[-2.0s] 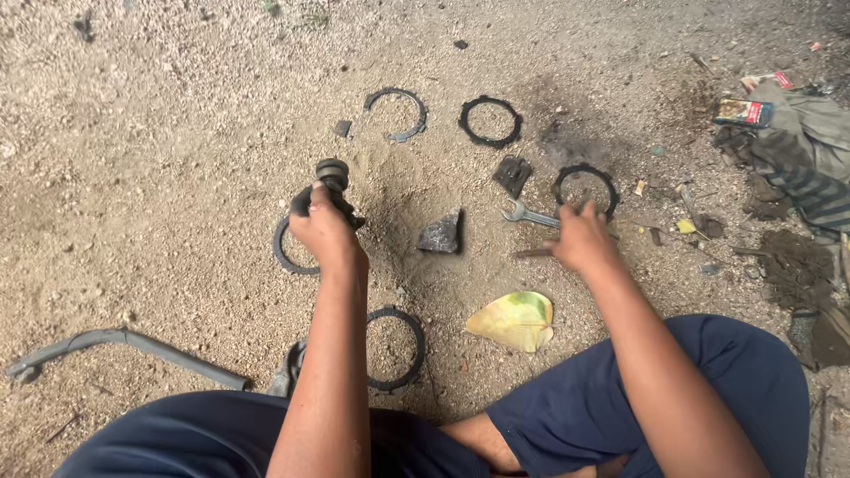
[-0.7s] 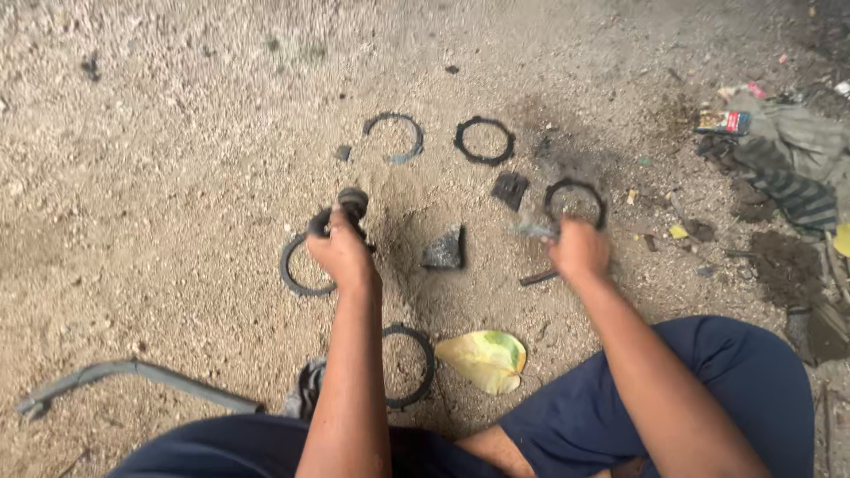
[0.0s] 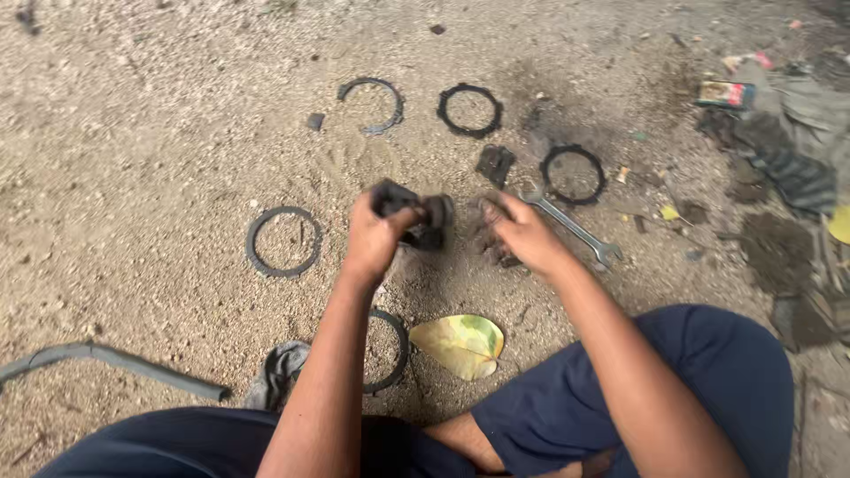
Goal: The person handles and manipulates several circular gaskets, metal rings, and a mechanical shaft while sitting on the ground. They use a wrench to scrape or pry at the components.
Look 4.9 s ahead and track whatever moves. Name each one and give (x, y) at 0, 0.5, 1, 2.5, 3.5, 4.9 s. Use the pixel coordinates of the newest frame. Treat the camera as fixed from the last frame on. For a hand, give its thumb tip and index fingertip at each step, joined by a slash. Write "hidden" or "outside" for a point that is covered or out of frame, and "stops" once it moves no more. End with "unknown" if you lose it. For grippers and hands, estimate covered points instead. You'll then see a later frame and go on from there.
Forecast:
dark metal camshaft: (417, 212) (437, 216) (455, 223) (444, 215) (441, 212) (462, 212)
left hand: (417, 216)/(414, 209) (437, 221)/(431, 213) (452, 240)/(446, 202) (442, 219)/(423, 197) (441, 226)/(426, 200) (444, 200)/(429, 211)
right hand: (484, 211)/(477, 207) (470, 212)/(463, 215) (472, 207)/(468, 223) (495, 190)/(487, 189) (537, 155)/(475, 178) (474, 196)/(471, 201)

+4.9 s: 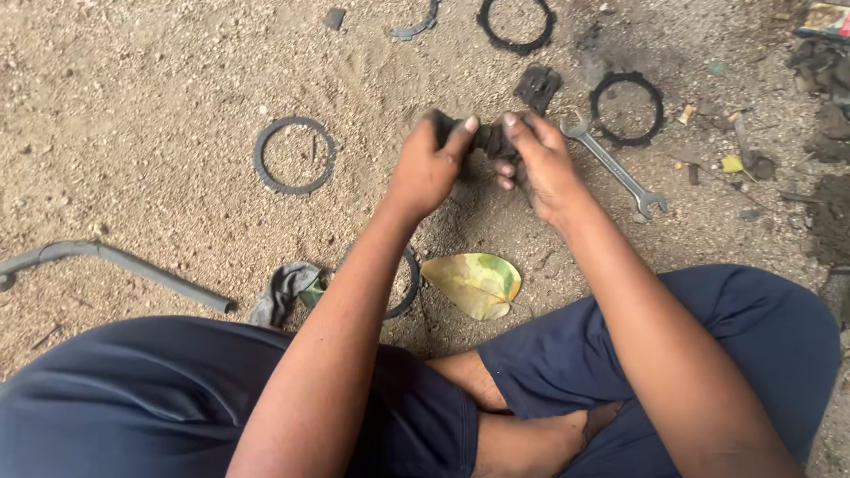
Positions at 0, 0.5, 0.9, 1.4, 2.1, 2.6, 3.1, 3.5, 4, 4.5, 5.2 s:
dark metal camshaft: (490, 138) (488, 133) (504, 127) (486, 144) (496, 143) (609, 111) (684, 102) (646, 116) (592, 131) (428, 100) (572, 195)
dirty grey rag: (284, 292) (284, 292) (284, 292) (284, 292) (284, 292) (284, 292) (284, 292) (284, 292) (306, 268) (290, 141) (470, 262)
left hand: (472, 121)/(453, 135) (437, 103)/(445, 163) (470, 135)/(455, 101) (444, 126)/(456, 178) (459, 117)/(451, 158) (338, 76)/(338, 78) (155, 21)/(193, 26) (280, 214)/(267, 214) (308, 240)/(289, 235) (254, 125)/(263, 121) (454, 203)/(435, 190)
right hand: (507, 120)/(502, 126) (505, 124)/(503, 116) (526, 116)/(520, 114) (504, 128)/(499, 127) (518, 109)/(503, 124) (643, 110)/(619, 111) (718, 114)/(687, 107) (680, 122)/(649, 118) (621, 144)/(597, 140) (457, 93)/(445, 101) (607, 189)/(594, 193)

